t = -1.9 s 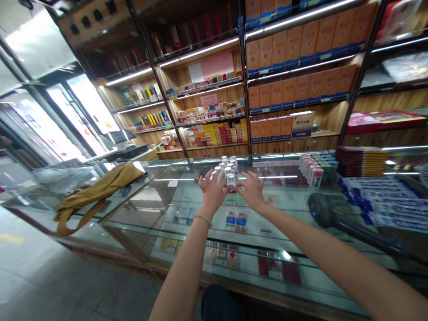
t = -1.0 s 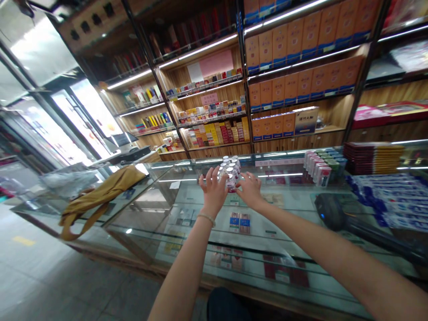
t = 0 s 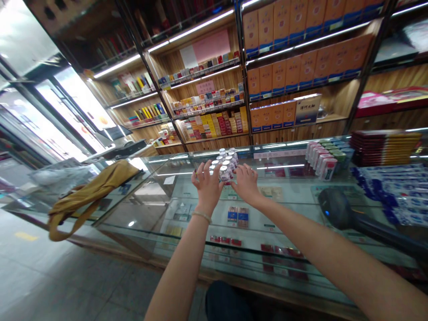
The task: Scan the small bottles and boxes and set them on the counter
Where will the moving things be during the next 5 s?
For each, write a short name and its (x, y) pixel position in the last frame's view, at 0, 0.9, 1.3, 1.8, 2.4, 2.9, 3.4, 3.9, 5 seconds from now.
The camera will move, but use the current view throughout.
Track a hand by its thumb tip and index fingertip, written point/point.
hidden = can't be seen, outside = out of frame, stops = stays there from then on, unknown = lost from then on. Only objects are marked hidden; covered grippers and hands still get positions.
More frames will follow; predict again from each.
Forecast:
small pink box: (328, 169) (328, 169) (328, 169) (328, 169) (328, 169) (328, 169) (327, 163) (329, 164) (321, 154)
left hand: (222, 182)/(221, 166) (235, 164)/(228, 148) (272, 153)/(262, 137) (314, 142)/(303, 128) (310, 158)/(308, 144) (317, 167)/(323, 150) (319, 168)/(324, 153) (318, 168)/(327, 156) (319, 163)/(314, 159)
right hand: (233, 181)/(233, 172) (251, 158)/(248, 141) (295, 146)/(290, 131) (349, 137)/(343, 124) (340, 153)/(334, 141) (334, 160)/(330, 149) (334, 161)/(330, 153) (335, 158)/(333, 157) (344, 147)/(337, 146)

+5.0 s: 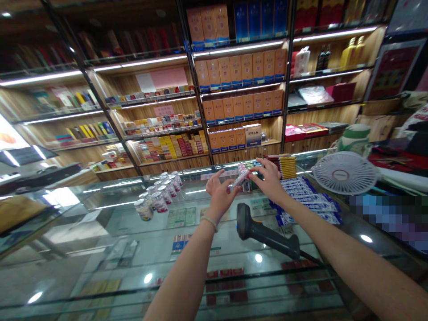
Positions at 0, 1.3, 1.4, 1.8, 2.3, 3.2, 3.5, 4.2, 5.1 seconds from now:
small pink box: (239, 179) (232, 183) stops
black handheld barcode scanner: (263, 233) (263, 233) (263, 233) (263, 233) (257, 229) (258, 225) (258, 223) (258, 218) (250, 229)
left hand: (238, 187)/(236, 184) (231, 186)/(229, 181) stops
right hand: (250, 173)/(249, 172) (250, 181)/(247, 175) (252, 181)/(246, 169) (249, 226)/(251, 200) (250, 235)/(256, 219) (252, 240)/(252, 218) (257, 241)/(254, 225) (261, 234)/(258, 223) (250, 239)/(249, 218)

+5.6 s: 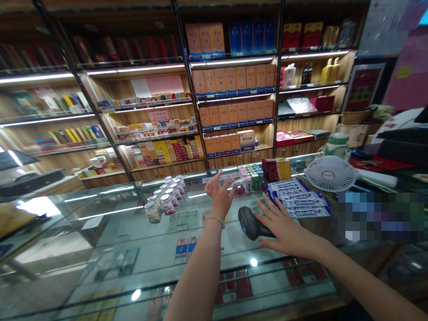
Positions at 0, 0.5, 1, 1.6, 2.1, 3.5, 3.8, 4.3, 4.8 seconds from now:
small pink box: (237, 183) (238, 182) (237, 180) (246, 177) (247, 176) (230, 176) (205, 193) (189, 202) (188, 200)
left hand: (234, 187)/(233, 181) (234, 187)/(233, 182) (231, 187)/(230, 181) (244, 187)/(240, 186) (248, 190)/(243, 191) (231, 179)/(227, 179) (209, 193)/(205, 193) (192, 203)/(188, 205) (189, 201)/(187, 202)
right hand: (259, 242)/(252, 216) (256, 209)/(251, 196) (247, 185)/(242, 173) (253, 176)/(247, 169) (251, 178)/(247, 168) (233, 176)/(236, 174) (211, 191)/(214, 188) (194, 199)/(197, 197) (191, 198)/(194, 196)

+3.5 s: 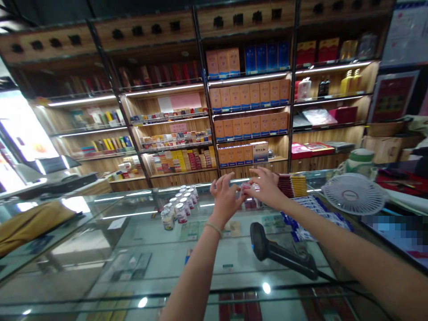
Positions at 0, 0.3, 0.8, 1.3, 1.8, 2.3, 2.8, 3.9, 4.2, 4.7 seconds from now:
small pink box: (242, 190) (218, 204) (204, 212) (203, 210) (202, 209) (205, 211) (202, 206) (200, 194) stops
left hand: (243, 193)/(239, 192) (222, 205)/(218, 204) (205, 213)/(201, 214) (202, 211)/(200, 212) (197, 210)/(197, 210) (197, 209)/(202, 206) (195, 208)/(200, 202) (196, 200)/(200, 192) (196, 196)/(200, 192) (196, 194)/(199, 187)
right hand: (245, 189)/(248, 188) (223, 203)/(226, 200) (206, 209)/(209, 208) (204, 208)/(206, 206) (205, 211)/(204, 204) (209, 217)/(210, 213) (205, 212)/(207, 210) (204, 199)/(205, 197) (204, 199)/(205, 197) (204, 200)/(207, 194)

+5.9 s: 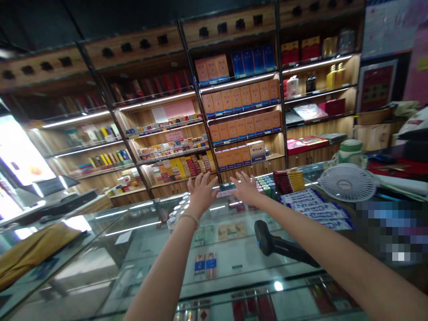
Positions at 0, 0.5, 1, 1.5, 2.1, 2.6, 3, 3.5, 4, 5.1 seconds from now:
left hand: (217, 189)/(217, 178) (235, 185)/(234, 175) (245, 186)/(244, 177) (250, 190)/(248, 183) (259, 201)/(258, 194) (261, 202)/(259, 197) (260, 206)/(258, 204) (261, 210)/(258, 207) (252, 204)/(250, 200) (251, 210)/(249, 206)
right hand: (232, 190)/(231, 178) (263, 182)/(258, 172) (267, 184)/(262, 175) (266, 191)/(261, 181) (265, 196)/(261, 186) (264, 194)/(263, 191) (262, 199)/(262, 196) (265, 197)/(265, 194) (268, 200)/(268, 197) (273, 237)/(271, 219)

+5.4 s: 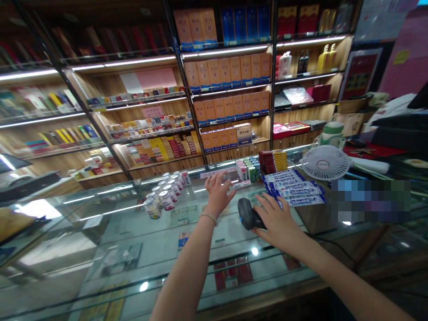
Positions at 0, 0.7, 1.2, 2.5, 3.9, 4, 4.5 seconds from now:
small pink box: (241, 185) (232, 177) (232, 177) (233, 177) (237, 179) (236, 179) (219, 170)
black handheld barcode scanner: (255, 218) (262, 199) (260, 203) (261, 219) stops
left hand: (235, 191)/(232, 187) (228, 184)/(226, 181) (228, 183)/(225, 181) (228, 184)/(226, 181) (235, 188)/(233, 184) (234, 188)/(232, 184) (219, 178)/(210, 160)
right hand: (253, 225)/(254, 212) (262, 213)/(259, 201) (263, 217)/(260, 204) (248, 211)/(248, 192) (242, 177)/(241, 176) (241, 176)/(240, 176) (222, 166)/(224, 165)

